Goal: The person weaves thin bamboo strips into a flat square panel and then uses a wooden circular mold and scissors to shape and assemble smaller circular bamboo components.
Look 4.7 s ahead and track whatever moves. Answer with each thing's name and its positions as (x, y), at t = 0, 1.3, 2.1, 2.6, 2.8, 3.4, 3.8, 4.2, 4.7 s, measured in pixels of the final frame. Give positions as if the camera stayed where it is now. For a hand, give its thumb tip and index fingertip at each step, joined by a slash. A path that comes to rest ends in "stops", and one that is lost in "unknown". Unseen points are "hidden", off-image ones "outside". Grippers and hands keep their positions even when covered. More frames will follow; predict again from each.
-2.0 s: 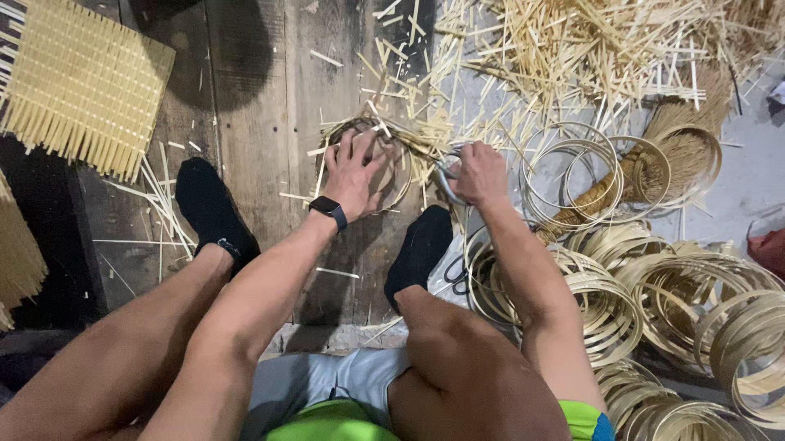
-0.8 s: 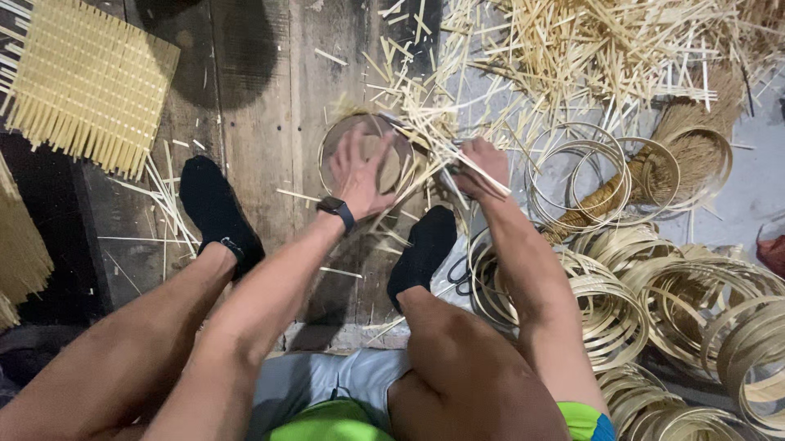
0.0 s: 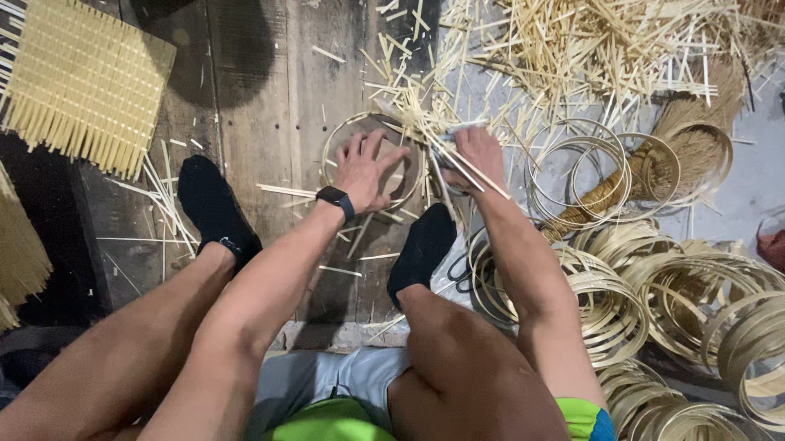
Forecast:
blue-handled scissors: (439, 153) (485, 135) stops
round wooden mold: (372, 163) (367, 165) (381, 175) (378, 173) (378, 173) (382, 157) (379, 156) (376, 156) (387, 164)
left hand: (384, 203)/(406, 146) (382, 207)/(400, 160) (393, 126)/(387, 125) (345, 126)/(342, 127) (333, 166)/(327, 165) (343, 179)/(349, 183) (351, 188)/(354, 179) (348, 186)/(349, 177) (366, 177)/(362, 145)
right hand: (449, 172)/(463, 141) (484, 141)/(492, 135) (422, 171)/(424, 171) (424, 182)/(437, 183) (448, 174)/(450, 171) (409, 192)/(408, 194) (403, 193)/(402, 197) (398, 194)/(396, 195) (384, 177)/(414, 130)

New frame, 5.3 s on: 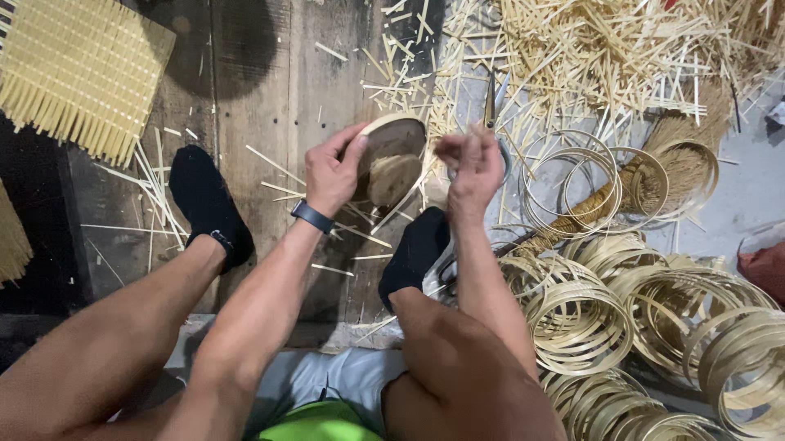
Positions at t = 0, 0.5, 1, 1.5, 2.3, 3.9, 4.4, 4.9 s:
round wooden mold: (392, 168) (399, 156) (423, 178) (397, 155) hidden (398, 142) stops
round woven bamboo tray: (391, 165) (393, 146) (348, 140) (336, 129) (381, 149) hidden hidden hidden
left hand: (365, 139)/(365, 124) (375, 156)/(368, 128) (306, 105)/(310, 104) (285, 77)/(286, 84) (384, 216)/(398, 195) unknown
right hand: (454, 141)/(465, 125) (384, 180)/(414, 150) (454, 190)/(433, 175) (430, 176)/(409, 176) (448, 185)/(451, 173) (419, 194)/(423, 193) stops

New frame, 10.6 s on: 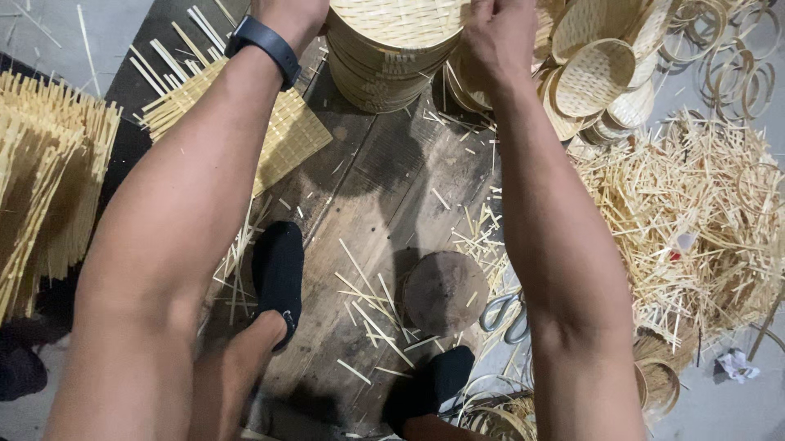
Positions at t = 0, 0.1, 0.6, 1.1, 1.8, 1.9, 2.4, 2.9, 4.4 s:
square woven bamboo panel: (243, 129) (243, 129) (243, 129) (231, 139) (269, 149) (341, 231) (442, 292) (437, 298) (416, 281)
right hand: outside/(477, 14) outside/(480, 15) (484, 336)/(485, 319) (436, 312)/(427, 316) (435, 320)/(424, 319) (442, 317)/(427, 317) (442, 309)/(446, 304) (438, 312)/(445, 310) (469, 323)/(474, 320)

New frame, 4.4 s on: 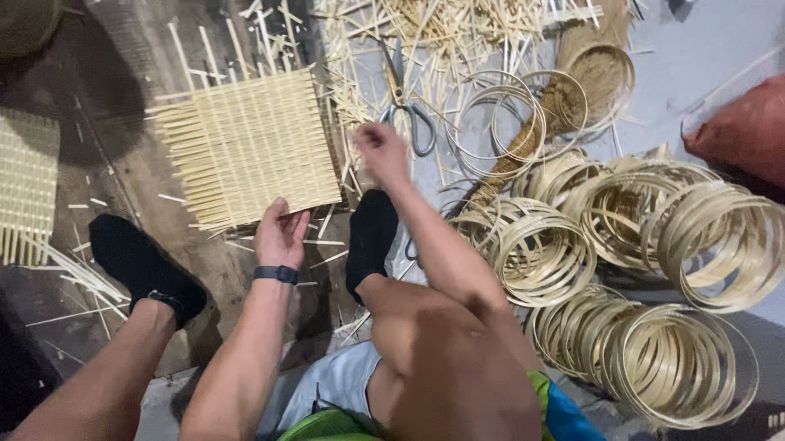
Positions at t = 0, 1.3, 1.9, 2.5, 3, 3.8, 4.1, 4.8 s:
square woven bamboo panel: (251, 147) (227, 162) stops
thin bamboo hoop: hidden (317, 255) (263, 170) (229, 113) (239, 139) (263, 145) stops
left hand: (277, 200)/(282, 201) (252, 129)/(288, 200) (121, 99)/(155, 131) (108, 79)/(122, 119) (146, 100)/(153, 117) (211, 153)/(201, 146) stops
right hand: (359, 140)/(365, 133) (284, 206)/(266, 189) (339, 83)/(331, 105) (342, 62)/(299, 94) (319, 104)/(312, 108) (313, 132)/(319, 123) stops

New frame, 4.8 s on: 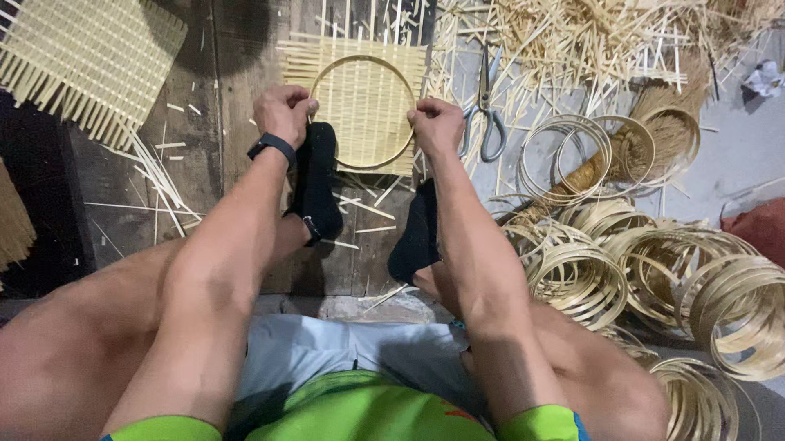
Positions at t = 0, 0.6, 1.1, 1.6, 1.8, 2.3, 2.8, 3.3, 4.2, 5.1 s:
blue-handled scissors: (482, 109) (482, 109) (482, 109) (482, 109) (482, 109) (482, 109) (482, 109) (482, 109) (473, 123) (436, 131)
round wooden mold: hidden hidden hidden hidden hidden hidden hidden hidden (350, 108) (374, 127)
square woven bamboo panel: (356, 107) (356, 107) (358, 86) (366, 87) (369, 87) (372, 94) (378, 84) (383, 100) (360, 94) (383, 113)
left hand: (311, 102)/(306, 95) (312, 104)/(307, 97) (372, 64)/(370, 51) (373, 66)/(375, 59) (375, 67)/(376, 58) (377, 73)/(376, 65) (378, 60)/(375, 64) (389, 87)/(381, 62) (383, 125)/(357, 72) (402, 143)/(362, 92)
right hand: (412, 113)/(417, 106) (410, 125)/(418, 119) (335, 167)/(342, 115) (341, 168)/(346, 123) (338, 165)/(343, 121) (340, 170)/(343, 124) (393, 65)/(391, 64) (500, 30)/(478, 38) (460, 149)/(480, 137) (452, 148)/(464, 137)

